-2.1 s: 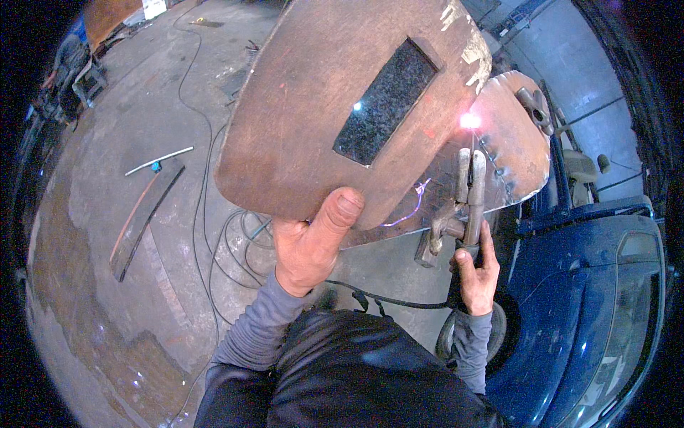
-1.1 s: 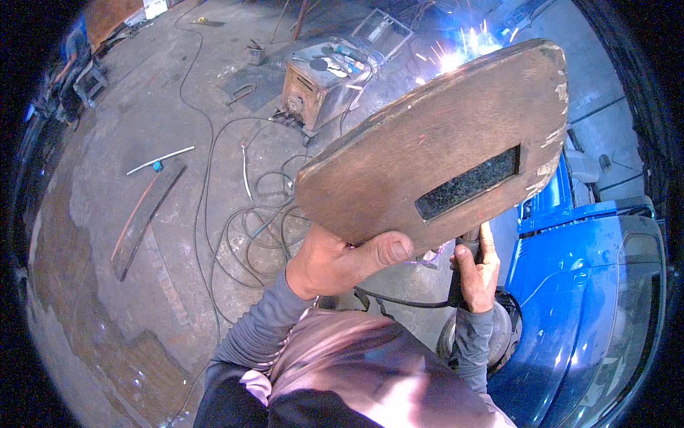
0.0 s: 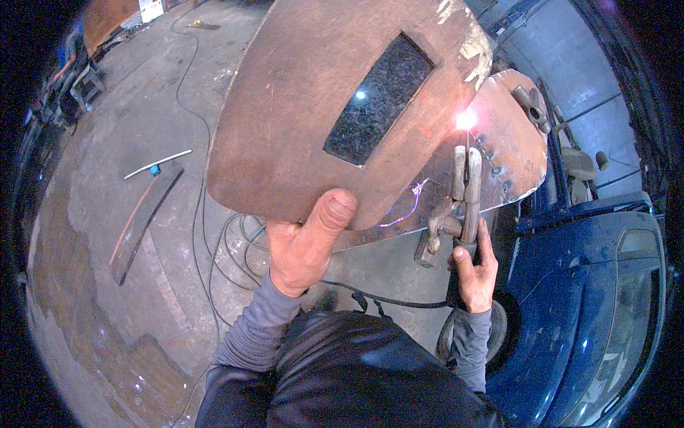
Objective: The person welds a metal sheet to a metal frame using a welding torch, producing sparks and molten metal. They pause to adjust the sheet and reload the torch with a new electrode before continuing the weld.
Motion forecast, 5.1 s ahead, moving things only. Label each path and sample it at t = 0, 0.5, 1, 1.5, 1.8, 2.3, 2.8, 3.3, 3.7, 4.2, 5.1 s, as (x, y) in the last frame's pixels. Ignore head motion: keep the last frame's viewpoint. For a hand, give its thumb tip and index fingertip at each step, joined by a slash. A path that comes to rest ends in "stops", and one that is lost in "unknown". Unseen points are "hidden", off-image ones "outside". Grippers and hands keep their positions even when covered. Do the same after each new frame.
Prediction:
wooden welding shield with dark window: (347, 107) (414, 132) (382, 112) (352, 107) (356, 108) (425, 146) (344, 102) (341, 100) (391, 115) (408, 126) (344, 105)
welding torch (electrode holder): (466, 212) (465, 236) (470, 215) (468, 211) (467, 212) (459, 259) (470, 211) (467, 210) (469, 214) (472, 227) (470, 211)
left hand: (353, 203)/(337, 176) (386, 247)/(374, 192) (370, 231)/(357, 197) (358, 209)/(337, 180) (357, 214)/(341, 185) (394, 257)/(381, 198) (345, 204)/(330, 179) (339, 201)/(323, 167) (372, 234)/(357, 187) (383, 245)/(370, 197) (347, 207)/(331, 181)

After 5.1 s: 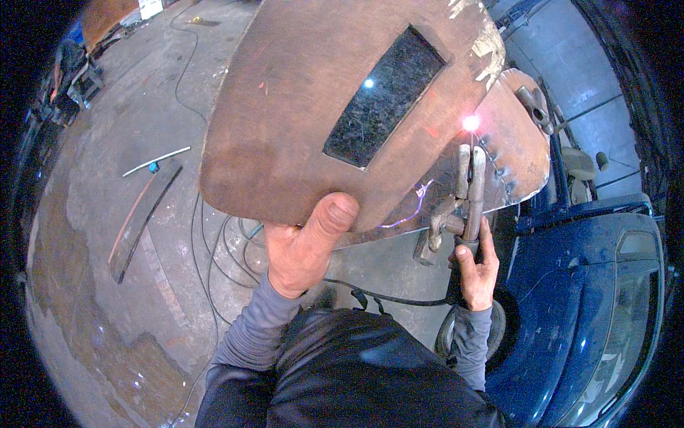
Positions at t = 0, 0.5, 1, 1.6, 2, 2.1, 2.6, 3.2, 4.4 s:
wooden welding shield with dark window: (347, 105) (429, 146) (345, 100) (394, 118) (436, 155) (436, 155) (423, 185) (242, 208) (360, 186)
welding torch (electrode holder): (470, 210) (460, 257) (471, 209) (470, 216) (455, 278) (455, 277) (471, 288) (433, 264) (474, 247)
left hand: (351, 209)/(334, 182) (395, 258)/(385, 198) (356, 208)/(336, 177) (378, 238)/(359, 188) (402, 262)/(390, 196) (400, 263)/(390, 198) (384, 274)/(385, 207) (238, 254)/(224, 228) (319, 308)/(305, 272)
right hand: (460, 247)/(480, 217) (458, 245)/(475, 214) (460, 245)/(483, 216) (459, 248)/(474, 218) (457, 247)/(476, 221) (456, 246)/(477, 218) (499, 268)/(480, 244) (439, 296)/(436, 259) (465, 283)/(482, 251)

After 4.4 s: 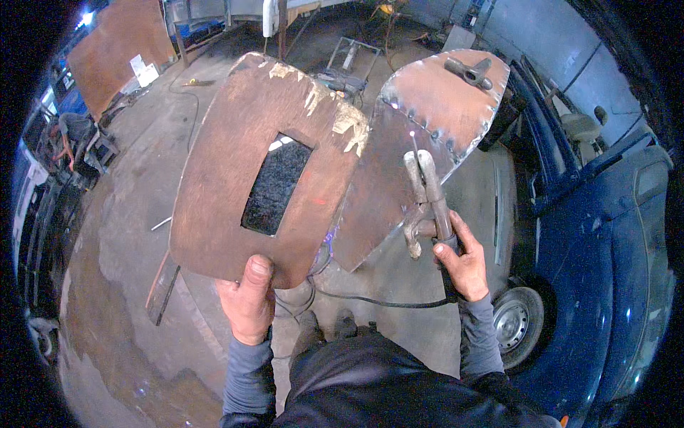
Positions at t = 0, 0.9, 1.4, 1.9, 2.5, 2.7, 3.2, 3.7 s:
wooden welding shield with dark window: (269, 173) (271, 132) (266, 135) (323, 139) (343, 153) (341, 153) (263, 137) (253, 140)
welding torch (electrode holder): (436, 214) (429, 188) (429, 186) (437, 202) (442, 252) (441, 252) (428, 191) (428, 189)
left hand: (251, 255)/(254, 243) (268, 202)/(264, 192) (274, 207)/(263, 193) (320, 238)/(307, 212) (339, 256)/(327, 220) (340, 257)/(329, 220) (285, 216)/(268, 198) (271, 215)/(250, 196)
right hand: (436, 250)/(448, 216) (433, 221)/(443, 187) (433, 218)/(443, 181) (433, 214)/(445, 180) (432, 219)/(437, 197) (430, 219)/(437, 197) (429, 221)/(441, 186) (427, 220)/(438, 186)

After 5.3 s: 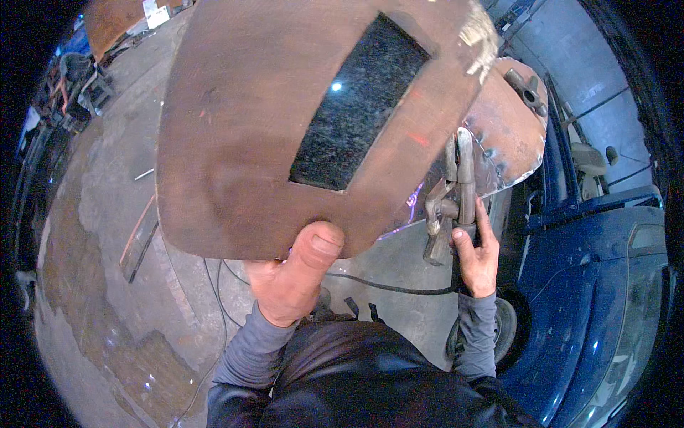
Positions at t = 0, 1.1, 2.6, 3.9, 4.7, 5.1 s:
wooden welding shield with dark window: (318, 118) (309, 117) (294, 125) (411, 166) (413, 224) (304, 278)
welding torch (electrode holder): (463, 197) (464, 198) (459, 202) (453, 284) (463, 276) (427, 258)
left hand: (328, 237)/(305, 202) (327, 242)/(306, 212) (305, 265)/(290, 230) (379, 310)/(371, 259) (383, 329)/(398, 255) (295, 361)/(289, 283)
right hand: (457, 232)/(475, 197) (458, 235)/(475, 200) (452, 237)/(472, 200) (454, 235)/(459, 222) (481, 229)/(475, 217) (437, 238)/(439, 204)

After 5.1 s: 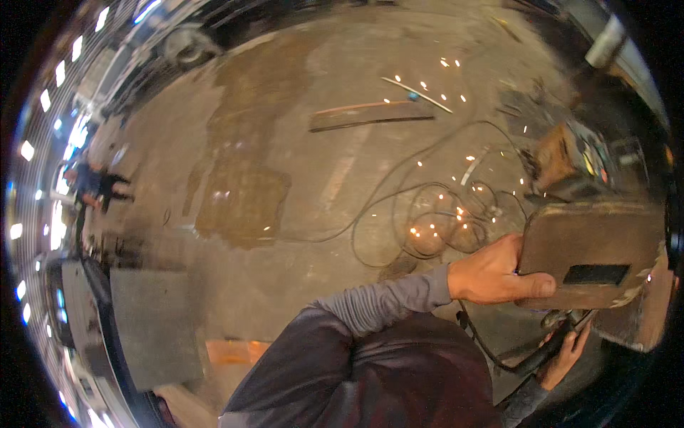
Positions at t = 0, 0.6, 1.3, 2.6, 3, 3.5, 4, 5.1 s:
wooden welding shield with dark window: (591, 257) (464, 266) (258, 298) (353, 65) (391, 33) outside outside (591, 73)
welding torch (electrode holder): (556, 337) (509, 296) (497, 283) (429, 39) (453, 34) (515, 73) (544, 88) (585, 112)
left hand: (553, 289)/(558, 255) (415, 290)/(421, 251) (288, 240)/(317, 235) (411, 53)/(415, 64) (441, 41)/(441, 48) (455, 2)/(462, 11) (486, 1)/(493, 10) (609, 79)/(607, 82)
right hand: (577, 328)/(588, 315) (512, 299)/(520, 283) (492, 307)/(506, 284) (407, 49)/(443, 54) (430, 37)/(464, 47) (503, 63)/(519, 83) (536, 74)/(546, 100) (585, 101)/(583, 122)

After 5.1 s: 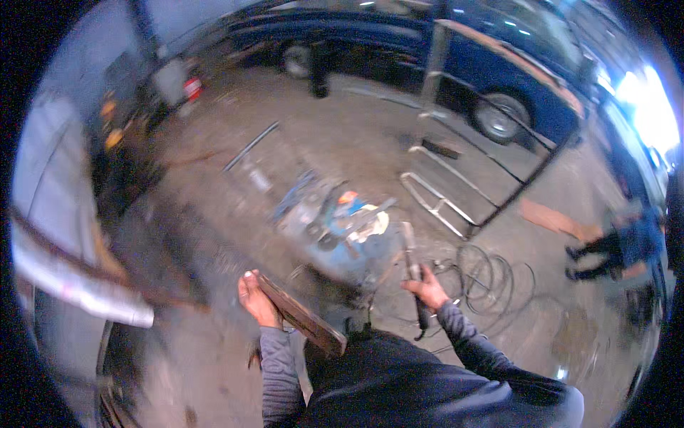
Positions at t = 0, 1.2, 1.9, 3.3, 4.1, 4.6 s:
wooden welding shield with dark window: (301, 315) (341, 271) (369, 326) (327, 305) (398, 407) (440, 418)
welding torch (electrode holder): (415, 273) (357, 212) (391, 264) (367, 240) (469, 371) (508, 391)
long thin welding electrode: hidden (246, 162) (244, 150) (220, 118) (415, 325) (457, 350)
left hand: (250, 274)/(257, 273) (234, 156)/(233, 152) (237, 136)/(238, 137) (200, 86)/(200, 77) (398, 318)/(405, 322) (450, 339)/(456, 344)
right hand: (404, 284)/(417, 266) (320, 235)/(357, 229) (369, 278)/(385, 275) (333, 260)/(380, 255) (430, 369)/(462, 376) (472, 388)/(496, 395)

